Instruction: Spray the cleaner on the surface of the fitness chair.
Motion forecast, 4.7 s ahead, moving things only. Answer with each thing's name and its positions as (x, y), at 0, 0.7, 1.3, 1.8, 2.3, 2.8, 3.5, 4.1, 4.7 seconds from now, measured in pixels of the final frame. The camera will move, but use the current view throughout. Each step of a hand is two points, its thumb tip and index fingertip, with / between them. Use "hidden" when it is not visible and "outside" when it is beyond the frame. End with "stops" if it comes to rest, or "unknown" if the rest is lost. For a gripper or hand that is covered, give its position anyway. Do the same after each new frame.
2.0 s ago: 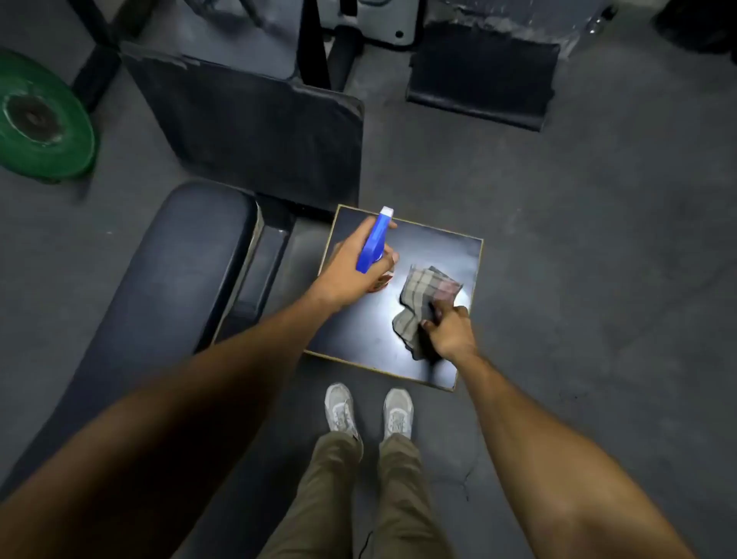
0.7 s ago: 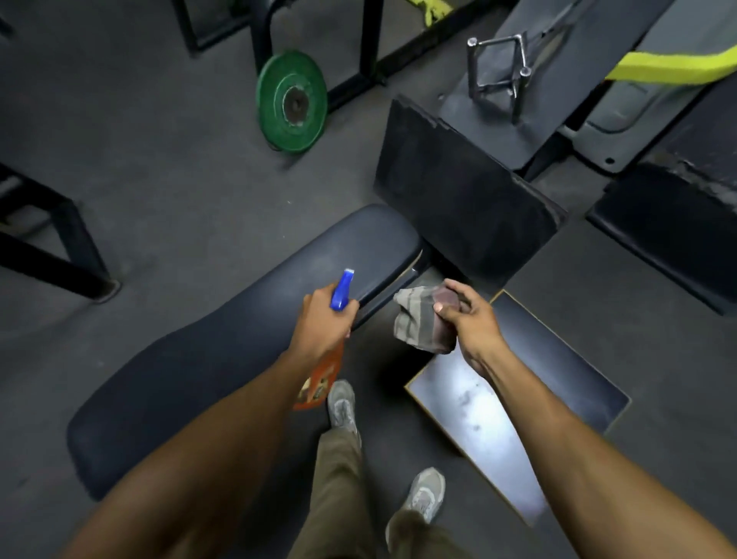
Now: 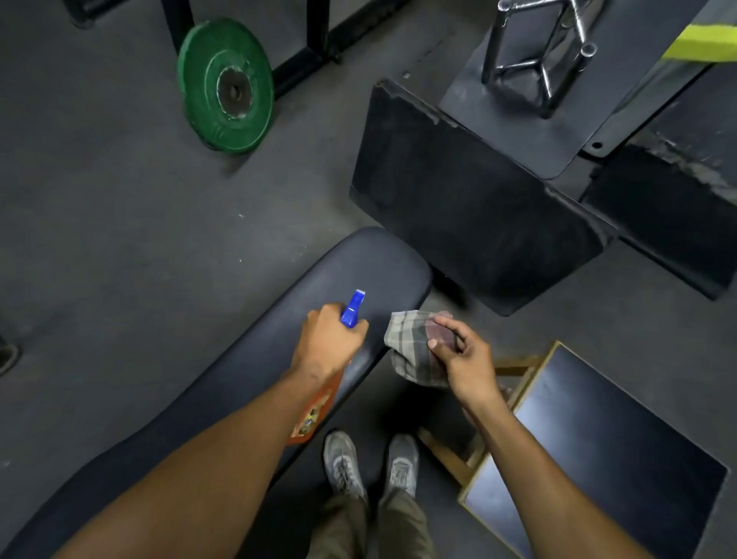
orange spray bottle with blue nozzle: (330, 363) (373, 372) (316, 400) (297, 416) (295, 412) (267, 454) (272, 500) (319, 469) (258, 525)
gray and pink plaid cloth: (419, 346) (435, 354) (398, 342) (375, 353) (381, 367) (360, 374) (358, 399) (407, 396) (354, 397)
left hand: (355, 323)/(343, 336) (396, 348)/(385, 354) (331, 352)/(330, 367) (306, 367)/(301, 384) (300, 359)/(296, 381) (268, 396)/(266, 418) (296, 456)/(277, 478) (340, 428)/(324, 451) (265, 467)/(259, 481)
right hand: (430, 342)/(431, 320) (443, 351)/(445, 329) (409, 345)/(406, 321) (388, 356)/(381, 335) (393, 370)/(386, 349) (372, 376)/(364, 357) (371, 401)/(367, 382) (420, 397)/(417, 376) (367, 399)/(359, 378)

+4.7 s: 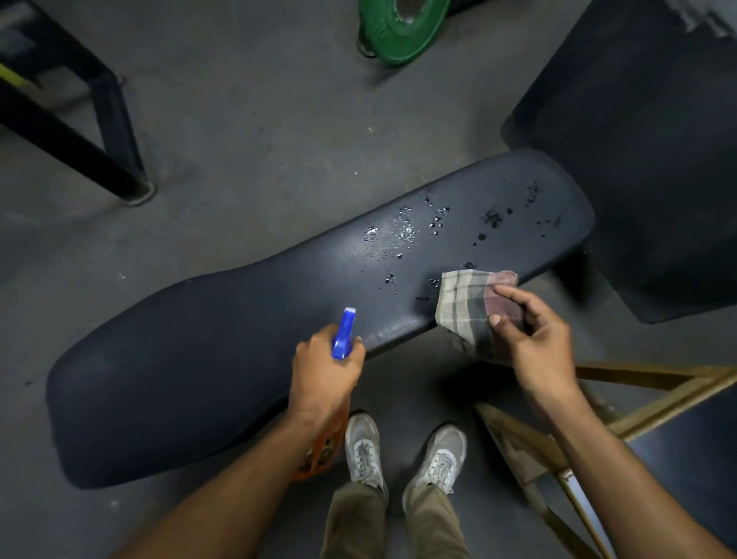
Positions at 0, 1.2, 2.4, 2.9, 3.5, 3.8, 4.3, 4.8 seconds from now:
orange spray bottle with blue nozzle: (332, 392) (271, 268) (275, 265) (274, 264) (272, 262) (273, 275) stops
gray and pink plaid cloth: (476, 310) (427, 281) (422, 294) (423, 292) (426, 290) (433, 296) (523, 277) (577, 234)
left hand: (360, 337)/(347, 349) (275, 221)/(273, 232) (293, 254)/(278, 245) (300, 264)/(276, 245) (307, 288)/(263, 250) (318, 338)/(260, 311) (445, 333)/(405, 295) (481, 250)/(451, 213)
right hand: (491, 318)/(492, 289) (445, 288)/(442, 257) (438, 300)/(434, 270) (439, 298)/(434, 267) (442, 297)/(437, 269) (448, 302)/(446, 270) (538, 288)/(540, 255) (590, 239)/(597, 200)

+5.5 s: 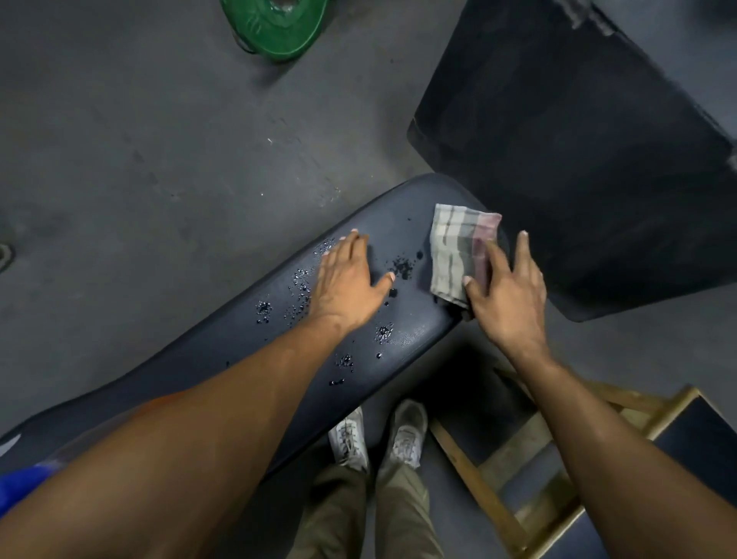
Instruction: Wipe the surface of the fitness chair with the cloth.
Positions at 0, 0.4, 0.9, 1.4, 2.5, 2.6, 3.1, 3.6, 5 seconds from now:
gray and pink plaid cloth: (463, 254) (448, 250) (471, 227) (455, 205) (408, 192) (393, 208) (380, 242) (400, 249) (457, 260)
left hand: (391, 270)/(360, 230) (396, 256)/(373, 216) (389, 246)/(375, 208) (387, 245)/(374, 203) (388, 265)/(359, 225) (379, 263)/(347, 226) (356, 273)/(322, 235) (354, 281)/(320, 244) (352, 302)/(318, 265)
right hand: (468, 281)/(488, 243) (428, 278)/(439, 240) (453, 235)/(461, 205) (450, 201)/(453, 175) (399, 198)/(391, 171) (387, 224)/(375, 197) (375, 263)/(365, 227) (390, 267)/(386, 231) (443, 274)/(439, 242)

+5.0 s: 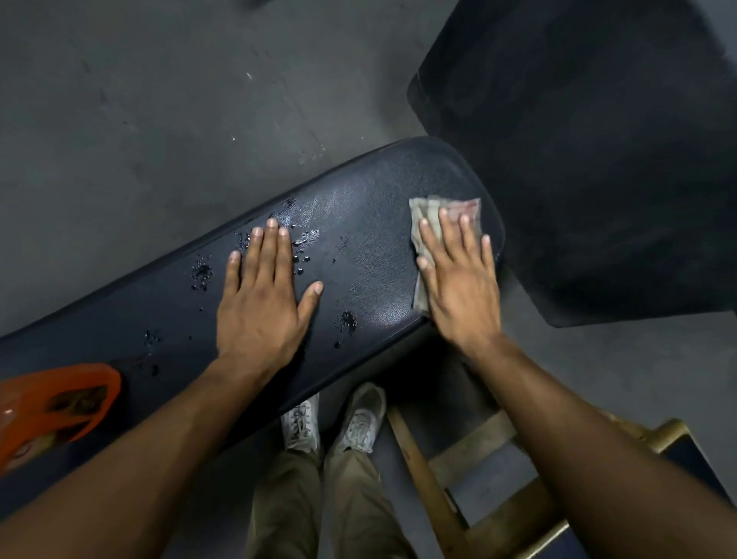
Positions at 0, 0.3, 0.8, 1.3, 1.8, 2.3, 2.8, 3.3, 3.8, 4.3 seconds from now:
gray and pink plaid cloth: (444, 246) (328, 260) (281, 213) (263, 215) (259, 218) (287, 196) (325, 191) (227, 267) (318, 307) (329, 352)
left hand: (313, 279)/(276, 228) (309, 286)/(267, 238) (274, 322)/(226, 273) (255, 339)/(208, 288) (250, 345)/(203, 293) (246, 350)/(199, 297) (245, 351)/(200, 298) (238, 361)/(188, 312) (232, 374)/(187, 320) (229, 382)/(187, 325)
right hand: (425, 260)/(426, 221) (315, 285)/(305, 243) (271, 226)/(262, 187) (245, 225)/(240, 188) (245, 231)/(236, 189) (265, 201)/(262, 168) (291, 163)/(331, 187) (230, 292)/(210, 257) (308, 328)/(301, 286) (315, 374)/(315, 330)

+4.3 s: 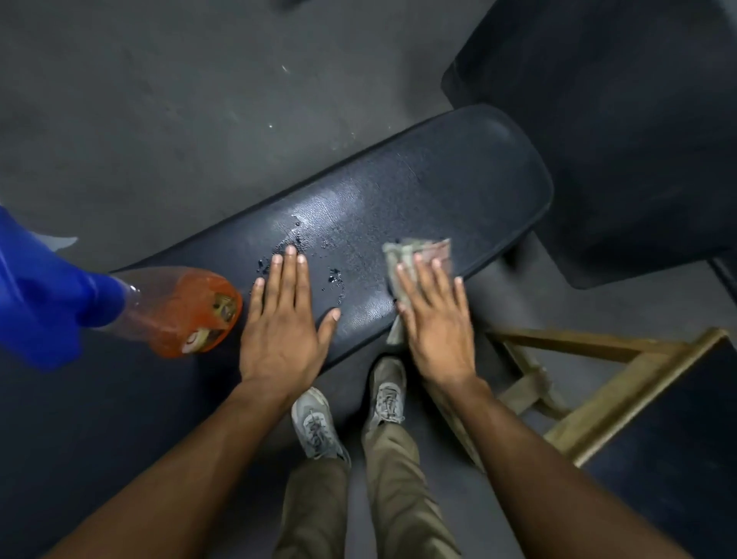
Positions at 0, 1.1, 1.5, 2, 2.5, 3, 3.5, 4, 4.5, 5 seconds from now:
gray and pink plaid cloth: (417, 280) (396, 293) (411, 245) (371, 273) (333, 305) (281, 279) (254, 250) (298, 310) (350, 347) (356, 334)
left hand: (332, 305)/(295, 255) (334, 306)/(298, 255) (324, 327)/(285, 281) (305, 369)/(270, 317) (292, 383)/(266, 328) (293, 382)/(266, 329) (297, 384)/(266, 330) (294, 391)/(262, 335) (276, 421)/(247, 363) (171, 388)/(72, 325)
right hand: (405, 300)/(403, 262) (379, 318)/(379, 278) (392, 256)/(392, 220) (361, 287)/(350, 249) (327, 323)/(313, 286) (281, 300)/(254, 270) (241, 268)/(216, 244) (291, 328)/(274, 291) (360, 371)/(329, 334) (376, 294)/(348, 303)

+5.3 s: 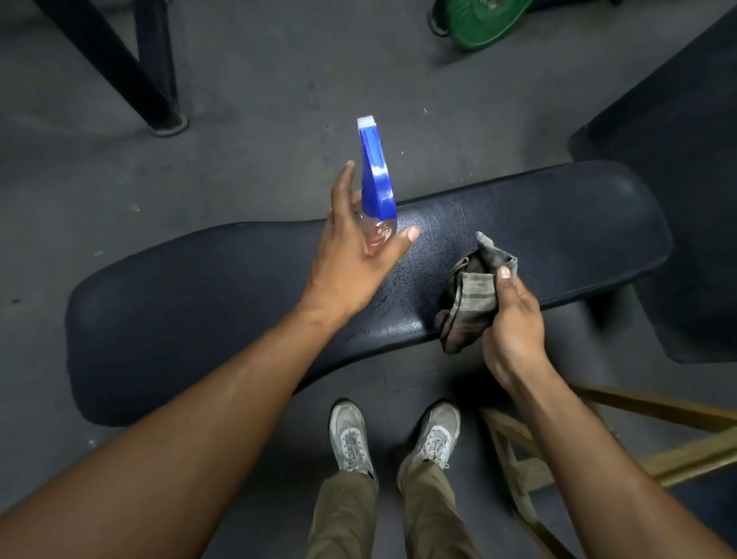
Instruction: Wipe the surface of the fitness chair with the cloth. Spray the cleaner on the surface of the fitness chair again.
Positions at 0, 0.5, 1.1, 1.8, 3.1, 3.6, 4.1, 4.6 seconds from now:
orange spray bottle with blue nozzle: (377, 213) (369, 250) (314, 408) (326, 447) (289, 431) (305, 474) (229, 500) (211, 470)
gray and pink plaid cloth: (473, 296) (466, 299) (444, 328) (435, 346) (421, 344) (427, 354) (393, 357) (367, 350)
left hand: (417, 231)/(355, 169) (406, 242)/(387, 214) (349, 365)/(332, 352) (353, 395)/(343, 389) (308, 369)/(297, 376) (336, 424)/(315, 422) (254, 434)/(241, 438) (239, 404)/(224, 411)
right hand: (500, 269)/(478, 263) (503, 278)/(478, 268) (480, 293)/(443, 285) (464, 311)/(434, 306) (442, 307)/(413, 304) (452, 322)/(424, 318) (414, 322)/(386, 315) (387, 315)/(359, 314)

